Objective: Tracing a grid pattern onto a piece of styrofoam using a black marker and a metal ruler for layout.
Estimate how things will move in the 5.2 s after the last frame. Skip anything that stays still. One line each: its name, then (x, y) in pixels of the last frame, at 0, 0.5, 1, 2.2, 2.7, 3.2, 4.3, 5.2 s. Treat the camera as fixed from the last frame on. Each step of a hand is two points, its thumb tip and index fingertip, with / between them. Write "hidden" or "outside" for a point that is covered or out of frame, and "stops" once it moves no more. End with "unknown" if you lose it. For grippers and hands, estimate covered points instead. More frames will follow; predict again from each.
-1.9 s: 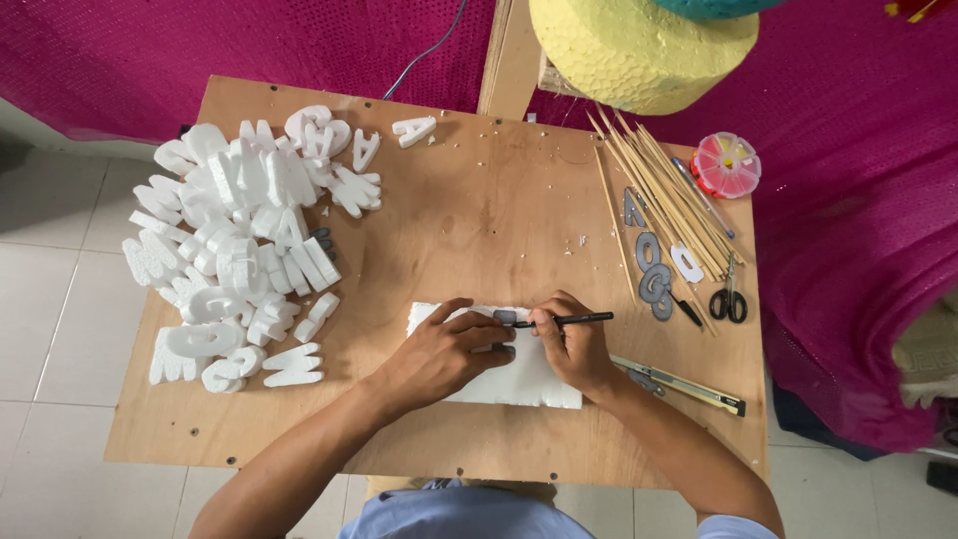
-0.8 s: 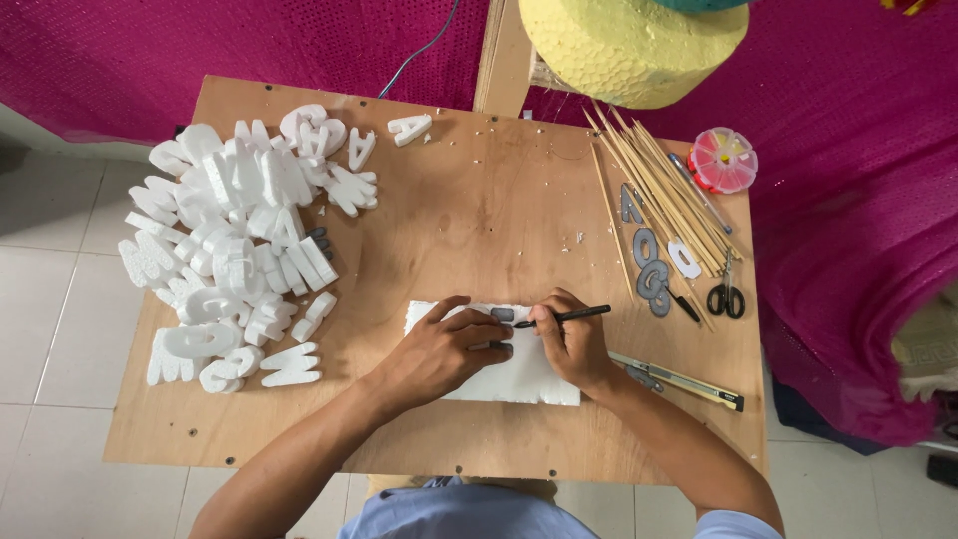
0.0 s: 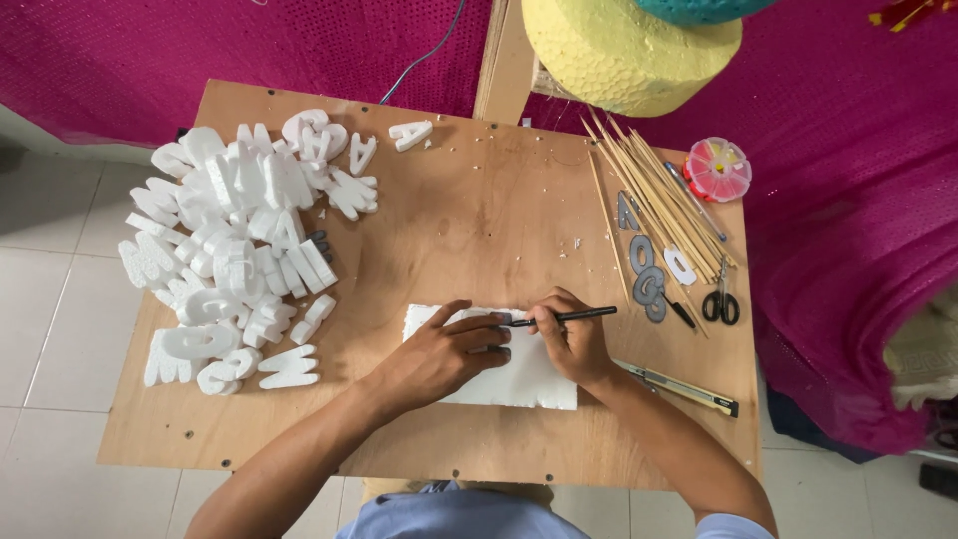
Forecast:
black marker pen: (563, 316) (554, 324) (557, 322) (563, 316) (566, 314) (567, 322) (546, 331) (553, 318)
left hand: (490, 355)/(504, 361) (488, 357)/(504, 360) (489, 356)/(503, 361) (492, 355)/(505, 359) (492, 355)/(506, 360) (491, 355)/(506, 361) (488, 352)/(500, 335) (494, 362)/(504, 334)
right hand: (538, 305)/(528, 323) (525, 314)/(522, 327) (534, 312)/(529, 329) (541, 304)/(531, 322) (543, 302)/(530, 320) (547, 310)/(528, 297) (524, 317)/(513, 313) (534, 303)/(516, 304)

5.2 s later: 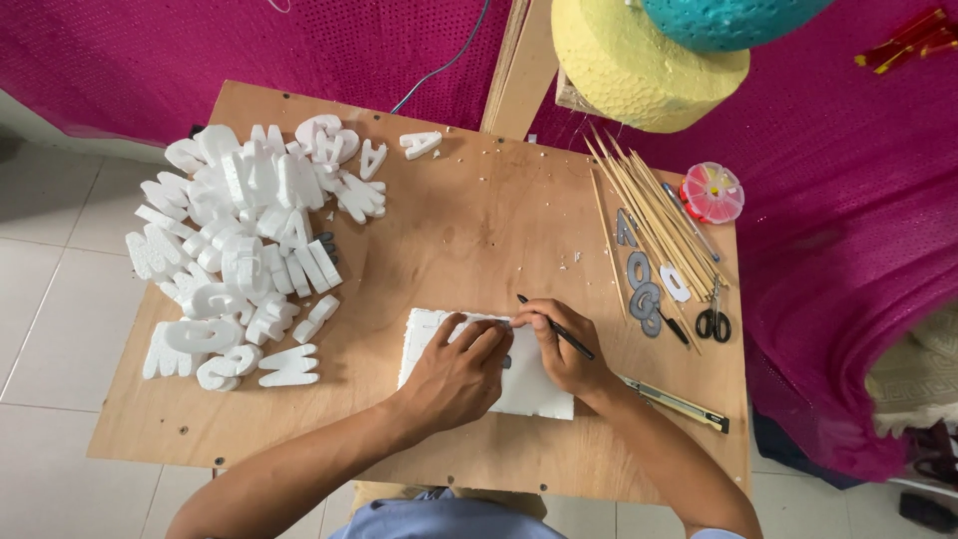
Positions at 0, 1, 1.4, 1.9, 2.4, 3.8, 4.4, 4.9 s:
black marker pen: (555, 326) (540, 297) (540, 301) (542, 299) (545, 301) (562, 306) stops
right hand: (538, 311)/(519, 312) (522, 294)/(516, 309) (521, 296)/(516, 310) (526, 294)/(518, 309) (527, 294)/(521, 307) (545, 298)/(536, 314) stops

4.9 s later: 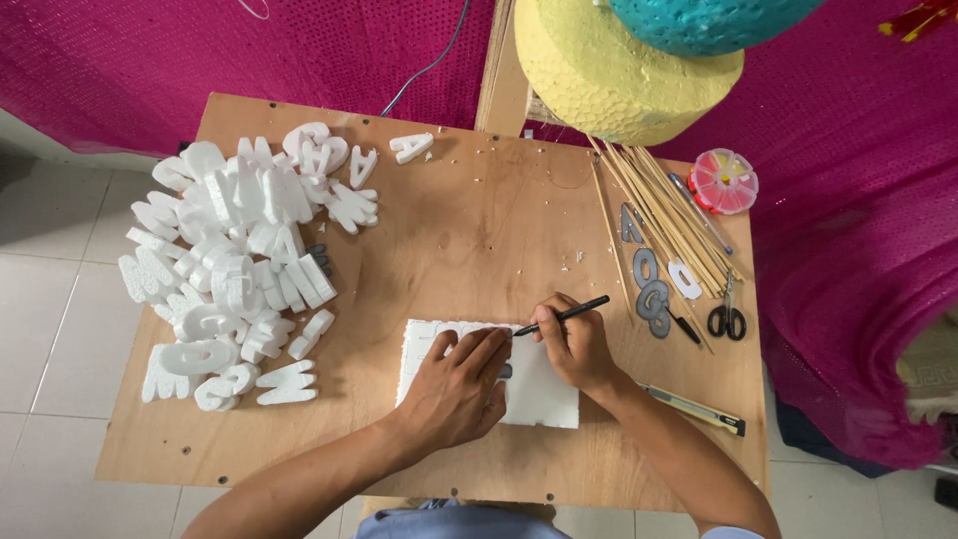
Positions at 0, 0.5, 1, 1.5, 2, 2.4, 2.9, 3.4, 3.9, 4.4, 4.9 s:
right hand: (543, 310)/(535, 326) (542, 307)/(535, 322) (543, 307)/(533, 323) (539, 310)/(530, 320) (520, 311)/(514, 320) (521, 310)/(515, 320) (524, 311)/(517, 323) (528, 308)/(521, 319) (524, 312)/(515, 322) (527, 307)/(520, 319) (538, 303)/(529, 323)

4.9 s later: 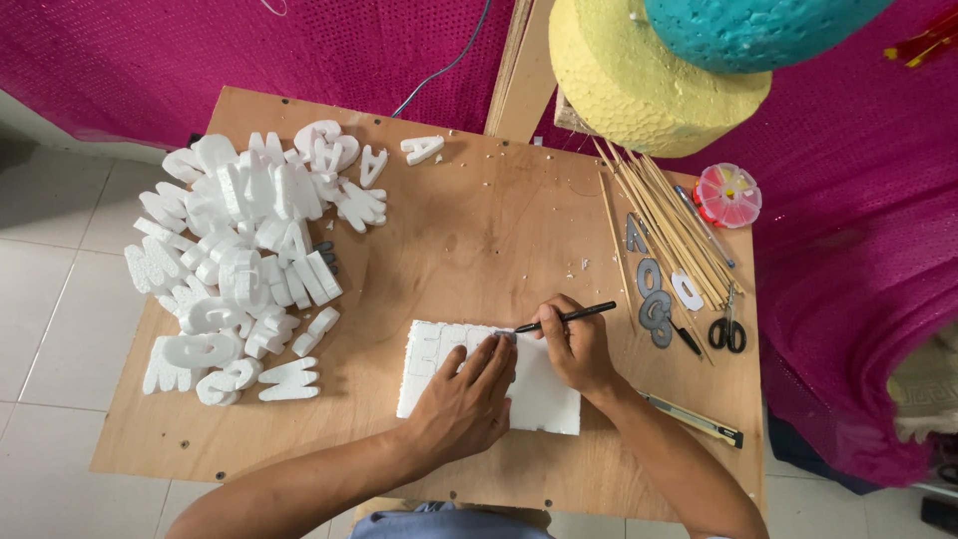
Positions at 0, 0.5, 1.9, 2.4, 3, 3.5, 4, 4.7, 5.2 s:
black marker pen: (564, 317) (590, 326) (564, 386) (562, 378) (546, 370) (533, 365) (526, 364) stops
left hand: (506, 398)/(512, 346) (491, 369)/(501, 357) (489, 337)/(505, 346) (486, 382)/(507, 294) (491, 379)/(498, 293) stops
right hand: (546, 309)/(536, 328) (575, 313)/(551, 321) (538, 378)/(525, 371) (544, 368)/(530, 363) (522, 355)/(514, 354) (504, 349)/(506, 349) (497, 348)/(501, 349) stops

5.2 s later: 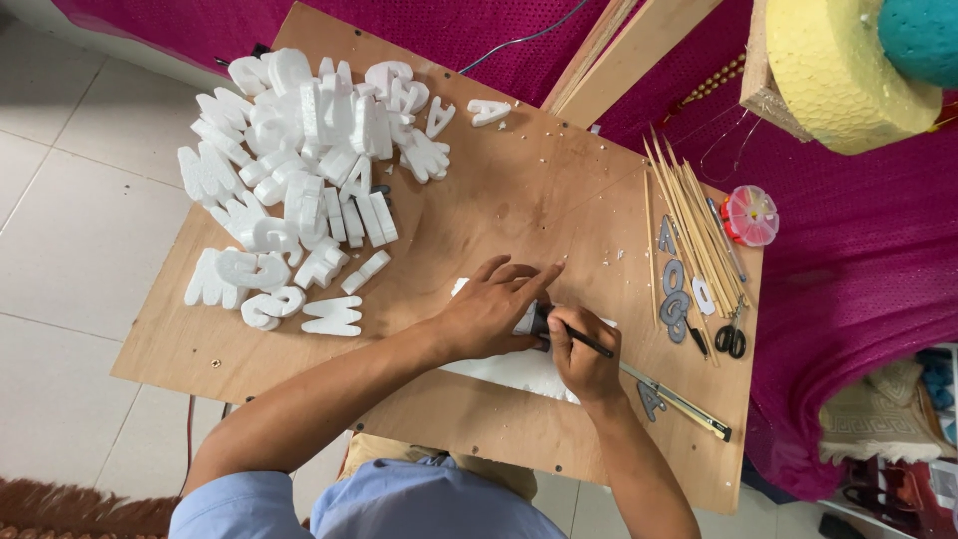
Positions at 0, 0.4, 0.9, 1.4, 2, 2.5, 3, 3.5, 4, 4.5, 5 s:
black marker pen: (576, 334) (579, 338) (588, 338) (583, 337) (590, 338) (588, 340) (591, 340) (588, 340) (599, 339) (593, 342) (589, 342)
left hand: (532, 344)/(558, 264) (534, 344)/(559, 266) (533, 343)/(560, 266) (531, 343)/(559, 276) (531, 346)/(544, 310) (531, 348)/(543, 318) stops
right hand: (550, 314)/(549, 320) (554, 319)/(551, 325) (565, 322)/(554, 324) (562, 323)/(553, 327) (569, 324)/(556, 328) (565, 325)/(554, 331) (569, 325)/(556, 331) (568, 325)/(554, 333) (579, 324)/(560, 331) (574, 328)/(556, 333) (567, 329)/(553, 334)

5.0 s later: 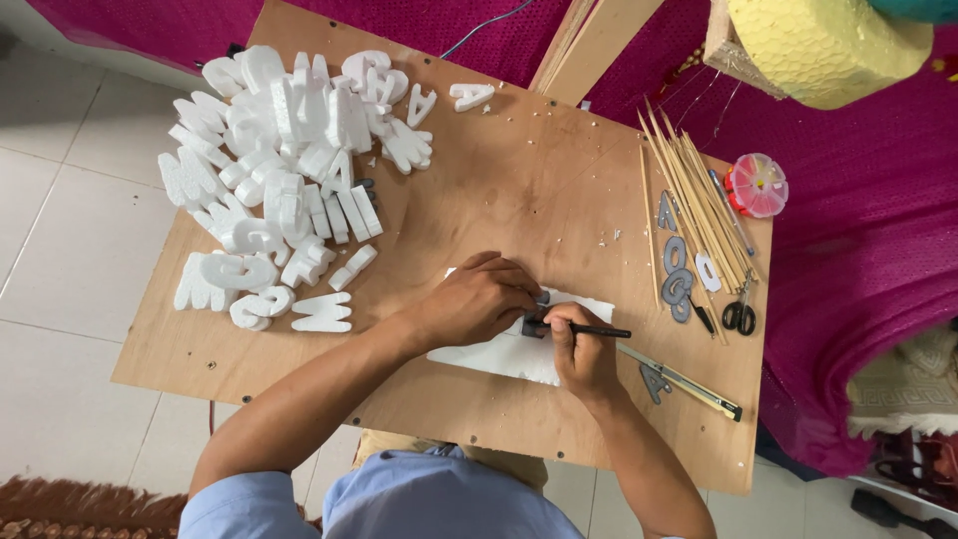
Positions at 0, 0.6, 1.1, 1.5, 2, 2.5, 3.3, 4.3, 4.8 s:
black marker pen: (582, 328) (580, 329) (580, 330) (582, 330) (584, 327) (631, 331) (599, 320) (614, 325) (610, 326)
gray letter E stencil: (534, 316) (534, 316) (534, 316) (534, 316) (534, 316) (534, 316) (566, 310) (567, 319) (562, 319)
left hand: (521, 316)/(532, 311) (520, 316)/(531, 311) (520, 317)/(532, 312) (520, 317)/(531, 313) (521, 318)/(530, 312) (523, 318)/(535, 312) (504, 280)/(526, 292) (530, 344)/(550, 320) (533, 362)/(557, 332)
right hand: (558, 316)/(546, 321) (558, 317)/(545, 325) (558, 317)/(545, 327) (560, 317)/(545, 328) (562, 314)/(549, 323) (622, 317)/(600, 304) (556, 333)/(576, 310) (569, 340)/(584, 318) (566, 338)/(579, 318)

